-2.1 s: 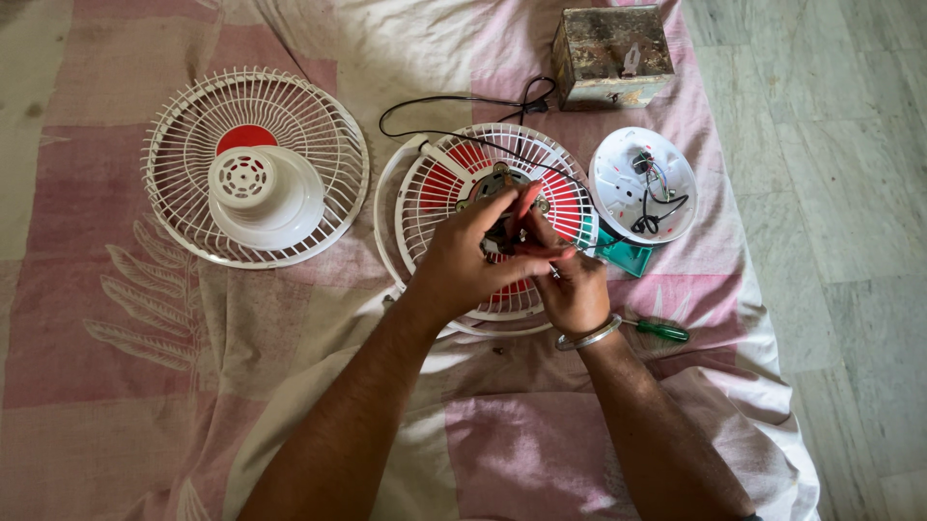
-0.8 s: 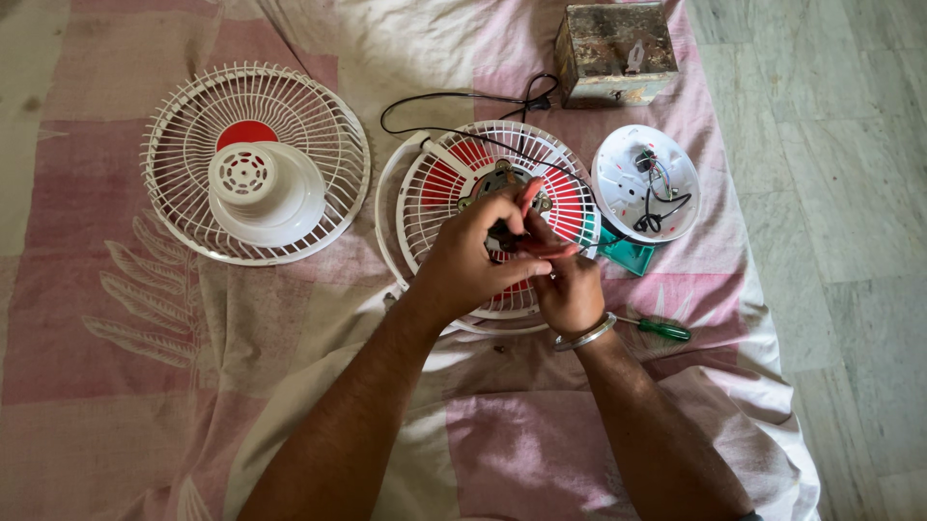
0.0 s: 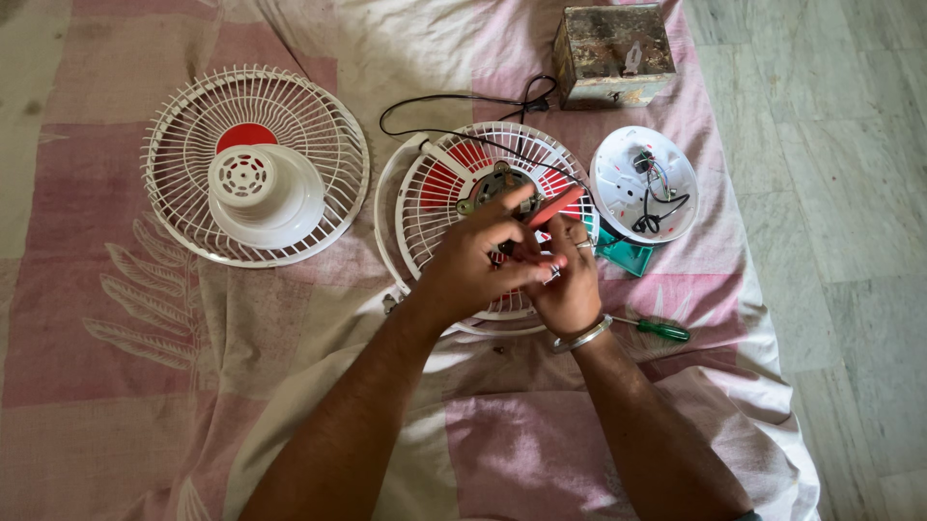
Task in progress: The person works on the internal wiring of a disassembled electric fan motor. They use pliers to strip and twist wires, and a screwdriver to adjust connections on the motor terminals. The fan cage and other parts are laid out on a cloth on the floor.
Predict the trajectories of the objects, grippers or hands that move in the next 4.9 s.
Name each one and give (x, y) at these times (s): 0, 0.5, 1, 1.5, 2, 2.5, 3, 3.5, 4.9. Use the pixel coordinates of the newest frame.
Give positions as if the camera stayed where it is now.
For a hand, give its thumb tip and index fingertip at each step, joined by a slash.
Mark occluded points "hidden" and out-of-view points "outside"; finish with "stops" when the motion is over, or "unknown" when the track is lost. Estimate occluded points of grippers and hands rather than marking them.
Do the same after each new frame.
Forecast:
left hand: (545, 272)/(526, 250) (522, 229)/(507, 186) (534, 248)/(519, 227) (542, 275)/(522, 252) (537, 251)/(511, 222) (530, 241)/(514, 207) (546, 274)/(528, 241) (520, 236)/(508, 215) (521, 230)/(511, 192)
right hand: (520, 261)/(552, 210) (525, 252)/(537, 213) (550, 240)/(575, 208) (522, 260)/(554, 198) (539, 250)/(546, 216) (531, 257)/(567, 194) (522, 262)/(543, 207) (537, 243)/(551, 205) (536, 242)/(555, 209)

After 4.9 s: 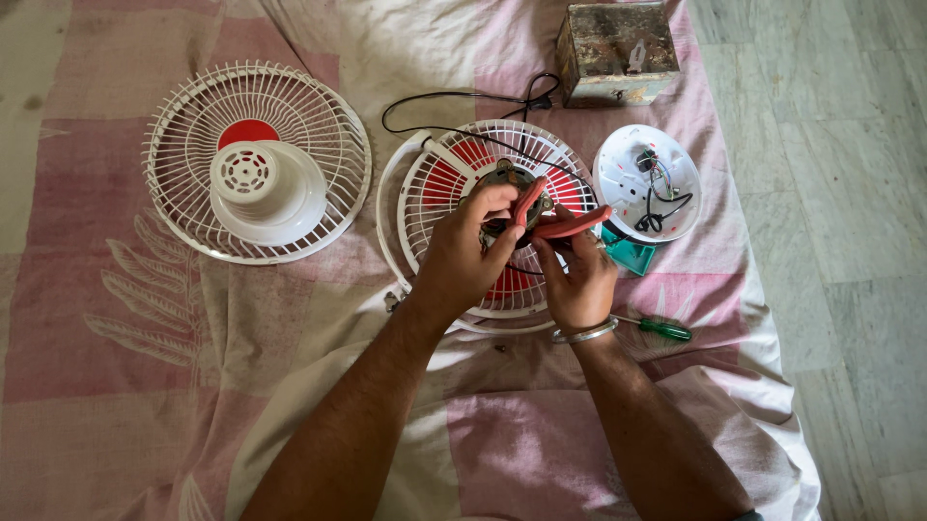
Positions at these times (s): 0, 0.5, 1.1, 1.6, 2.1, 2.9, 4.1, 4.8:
left hand: (524, 229)/(515, 191) (528, 238)/(519, 216) (536, 255)/(516, 233) (523, 237)/(520, 214) (545, 268)/(526, 247) (528, 232)/(518, 201) (524, 231)/(508, 209) (551, 279)/(534, 251)
right hand: (538, 241)/(558, 207) (535, 253)/(572, 198) (531, 259)/(543, 211) (540, 240)/(561, 212) (523, 267)/(553, 205) (548, 238)/(580, 197) (543, 238)/(562, 209) (528, 263)/(541, 207)

